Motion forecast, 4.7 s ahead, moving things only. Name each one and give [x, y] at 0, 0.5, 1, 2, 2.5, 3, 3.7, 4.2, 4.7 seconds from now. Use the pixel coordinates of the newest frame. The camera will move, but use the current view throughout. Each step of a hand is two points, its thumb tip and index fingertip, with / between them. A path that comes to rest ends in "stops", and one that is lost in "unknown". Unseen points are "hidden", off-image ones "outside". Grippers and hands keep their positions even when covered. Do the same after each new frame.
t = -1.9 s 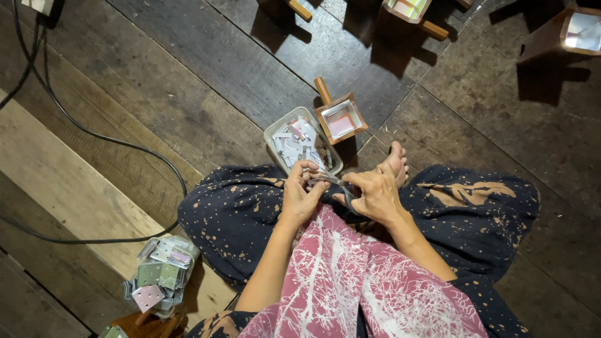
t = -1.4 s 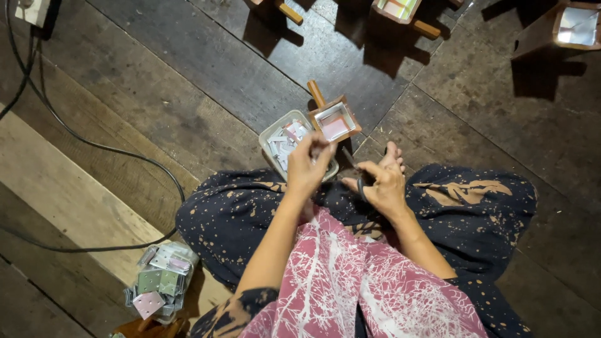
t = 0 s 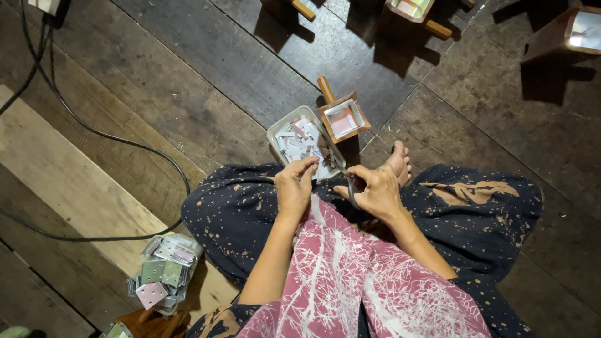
small pale strip: [316, 162] [325, 171] [327, 173] [325, 166] [320, 168] [320, 168] [322, 170] [323, 163] [320, 169]
left hand: [315, 167]/[318, 160] [327, 178]/[328, 166] [330, 179]/[331, 170] [329, 173]/[325, 154] [328, 176]/[324, 157] [326, 180]/[323, 162] [326, 173]/[315, 162] [322, 171]/[318, 161] [330, 178]/[320, 160]

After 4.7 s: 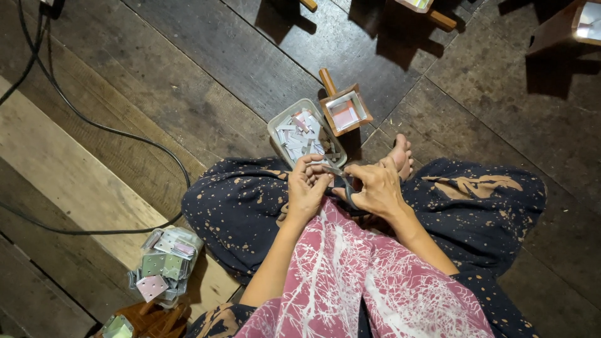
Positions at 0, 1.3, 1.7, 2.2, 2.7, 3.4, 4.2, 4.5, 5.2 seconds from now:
black-handled metal scissors: [344, 177] [345, 176] [345, 178] [345, 178] [345, 178] [364, 167] [360, 166] [363, 167] [372, 158]
small pale strip: [321, 166] [326, 168] [322, 166] [320, 167] [321, 167] [347, 108] hidden hidden hidden
left hand: [331, 176]/[321, 157] [333, 174]/[320, 161] [331, 174]/[321, 157] [329, 179]/[322, 160] [328, 179]/[322, 160] [340, 127]/[346, 114] [318, 145]/[316, 137] [323, 164]/[325, 163] [305, 152]/[305, 141]
right hand: [336, 191]/[346, 175] [343, 189]/[348, 175] [342, 192]/[350, 175] [343, 192]/[349, 177] [343, 193]/[350, 176] [349, 172]/[363, 158] [349, 174]/[362, 160] [347, 173]/[355, 165] [349, 166]/[359, 158]

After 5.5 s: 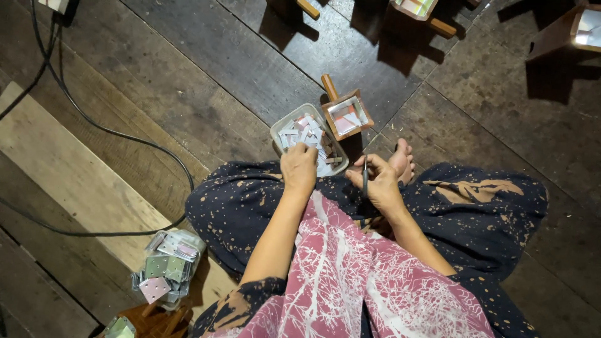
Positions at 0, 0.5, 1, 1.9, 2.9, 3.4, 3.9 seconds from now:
black-handled metal scissors: [365, 166] [363, 169] [358, 168] [345, 182] [341, 178] stops
narrow white strip: hidden hidden hidden [311, 159] [324, 166] stops
left hand: [314, 156]/[315, 155] [313, 157]/[312, 156] [303, 159]/[307, 154] [317, 164]/[307, 149] [325, 174]/[318, 159] [327, 174]/[321, 163] [329, 172]/[321, 162]
right hand: [348, 175]/[358, 164] [349, 177]/[356, 167] [343, 178]/[350, 167] [336, 190]/[340, 176] stops

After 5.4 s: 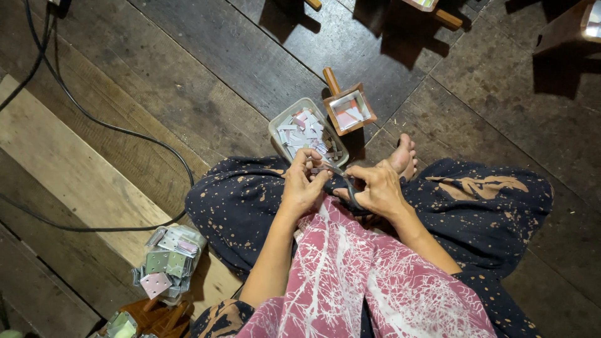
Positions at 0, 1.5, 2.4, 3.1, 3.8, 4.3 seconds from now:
black-handled metal scissors: [344, 177] [343, 176] [347, 176] [344, 177] [366, 163] [367, 159]
narrow white strip: [320, 164] [323, 166] [321, 162] [320, 164] [344, 124] [363, 93]
left hand: [329, 173]/[319, 158] [331, 173]/[321, 161] [331, 170]/[319, 156] [330, 177]/[323, 161] [342, 133]/[337, 124] [318, 138]/[318, 130]
right hand: [339, 191]/[347, 178] [336, 191]/[345, 175] [340, 190]/[349, 174] [343, 189]/[349, 174] [354, 169]/[366, 155] [356, 171]/[368, 157]

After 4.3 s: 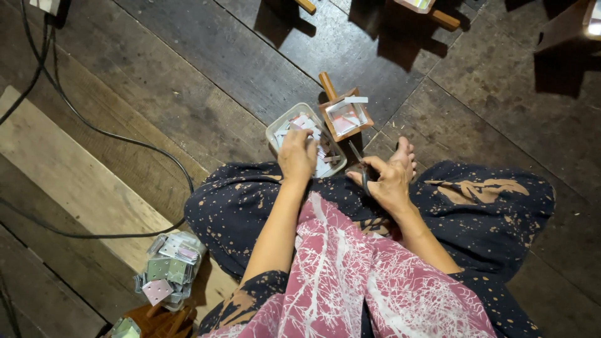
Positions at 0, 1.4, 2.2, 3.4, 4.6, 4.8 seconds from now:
black-handled metal scissors: [362, 164] [384, 130] [352, 169] [337, 178] stops
small pale strip: hidden [299, 154] [309, 158] [322, 169] [311, 169] [311, 169]
left hand: [313, 144]/[313, 136] [303, 162]/[304, 149] [315, 165]/[309, 152] [326, 175]/[316, 161] [322, 178]/[315, 162] [322, 179]/[315, 163]
right hand: [351, 176]/[362, 163] [399, 135]/[395, 124] [350, 177]/[354, 162] [331, 193]/[339, 179] [344, 195]/[342, 179] [353, 194]/[341, 179]

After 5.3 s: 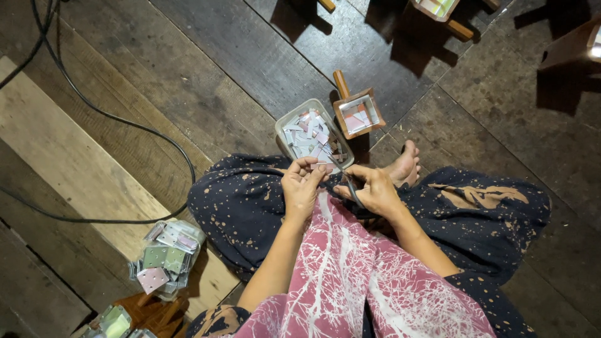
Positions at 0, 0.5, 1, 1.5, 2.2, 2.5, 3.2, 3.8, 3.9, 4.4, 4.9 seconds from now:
black-handled metal scissors: [346, 177] [347, 176] [345, 176] [344, 176] [347, 177] [347, 176] [368, 166] [374, 160] [373, 159] [366, 166] [348, 174]
small pinkish strip: hidden hidden hidden hidden hidden hidden hidden hidden hidden [331, 153] [335, 168]
left hand: [323, 167]/[316, 161] [327, 167]/[321, 151] [332, 176]/[322, 157] [333, 175]/[323, 159] [332, 173]/[324, 151] [333, 177]/[327, 154] [344, 152]/[341, 137] [333, 154]/[335, 150] [336, 155]/[336, 153] [334, 163]/[330, 152] [337, 174]/[336, 163]
right hand: [337, 191]/[343, 183] [340, 191]/[348, 177] [355, 190]/[347, 173] [362, 192]/[349, 175] [361, 191]/[351, 174] [364, 191]/[351, 174] [358, 172]/[368, 161] [364, 166]/[377, 156] [363, 167]/[374, 157] [353, 175]/[363, 162] [348, 191]/[351, 173]

